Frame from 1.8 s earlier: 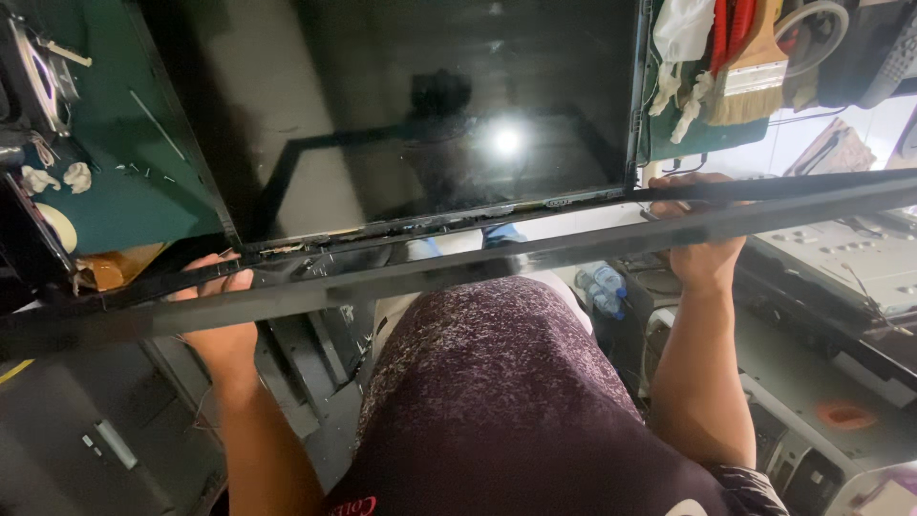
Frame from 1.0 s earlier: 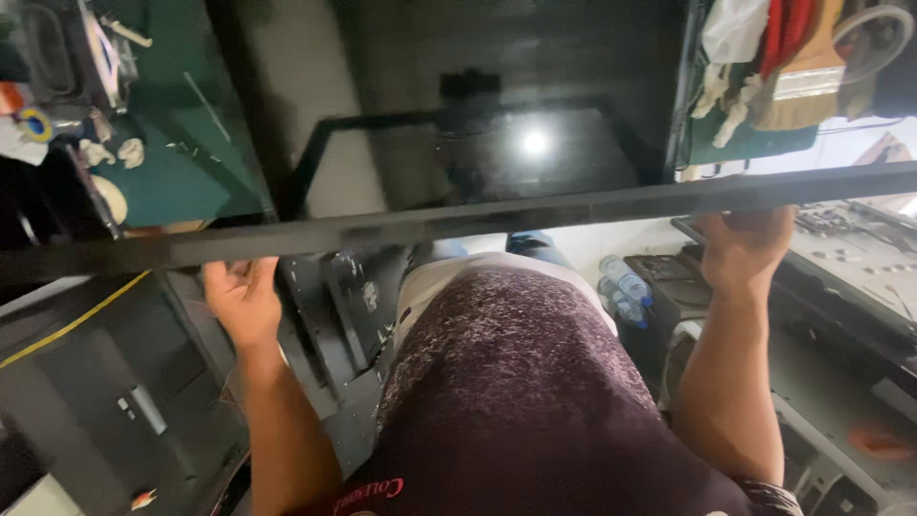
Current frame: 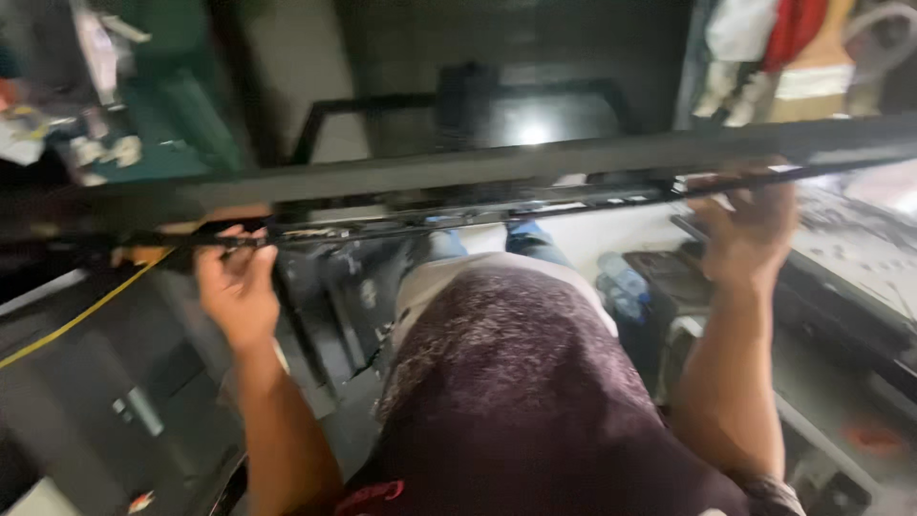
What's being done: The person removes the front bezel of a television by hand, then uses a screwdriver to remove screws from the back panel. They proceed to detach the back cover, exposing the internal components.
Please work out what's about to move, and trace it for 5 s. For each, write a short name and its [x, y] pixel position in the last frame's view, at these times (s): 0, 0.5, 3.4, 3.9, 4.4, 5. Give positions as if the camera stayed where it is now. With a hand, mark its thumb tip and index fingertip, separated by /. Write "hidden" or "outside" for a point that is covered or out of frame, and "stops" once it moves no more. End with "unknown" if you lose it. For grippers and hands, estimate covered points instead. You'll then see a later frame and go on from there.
black TV front bezel: [473, 175] [501, 182] [448, 224] [533, 278] [535, 351] outside
left hand: [268, 256]/[238, 245] [270, 255]/[240, 243] [294, 287]/[268, 275] [263, 291]/[237, 271] [302, 281]/[294, 256] [315, 386]/[304, 369]

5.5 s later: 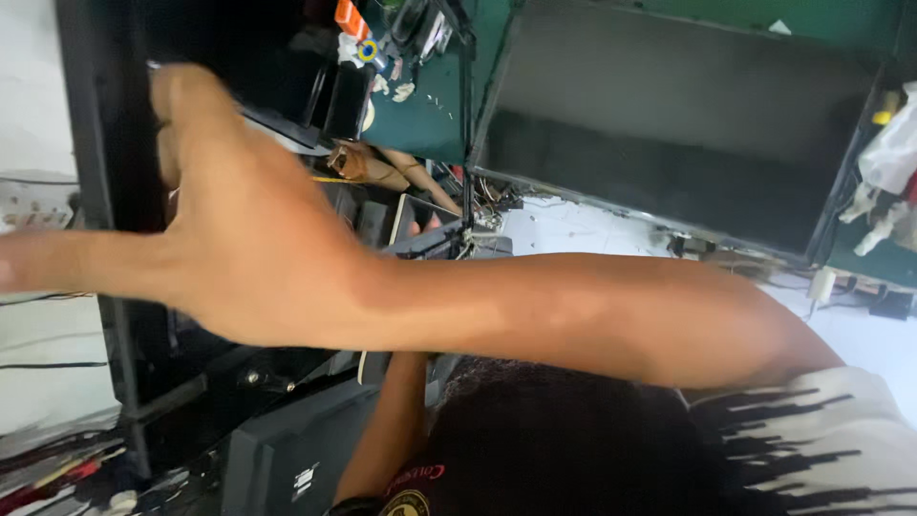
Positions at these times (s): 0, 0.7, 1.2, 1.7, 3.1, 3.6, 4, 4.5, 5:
black TV front bezel: [244, 365] [418, 250] [357, 211] [303, 277] [300, 309] [291, 298] [291, 304] [296, 296] [288, 292]
long screwdriver with black and yellow handle: [884, 112] [884, 112] hidden hidden [593, 289] [598, 267] [596, 264] [591, 253] [598, 243]
left hand: [381, 426]/[365, 410] [431, 267]/[406, 243] [497, 212]/[473, 181] [444, 253]/[417, 228] [446, 270]/[414, 244] [436, 273]/[406, 247] [435, 274]/[404, 249] [440, 270]/[414, 244] [441, 258]/[422, 236]
right hand: [31, 279]/[116, 131] [863, 169]/[845, 176] unknown

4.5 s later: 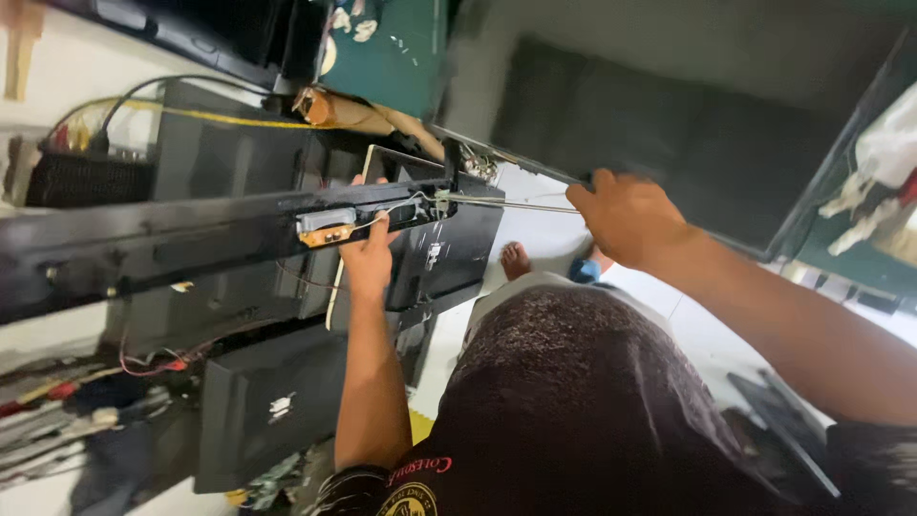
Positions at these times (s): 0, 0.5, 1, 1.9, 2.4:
black TV front bezel: [222, 236] [222, 230] [228, 214] [248, 183] [216, 191]
long screwdriver with black and yellow handle: [556, 209] [545, 205] [537, 213] [561, 213] [547, 206]
left hand: [382, 218]/[356, 188] [385, 206]/[365, 181] [377, 215]/[363, 185] [379, 201]/[383, 232] [358, 203]/[352, 185]
right hand: [591, 234]/[593, 218] [561, 219]/[575, 208] [549, 223]/[558, 219] [460, 211]/[460, 189] [470, 212]/[470, 202]

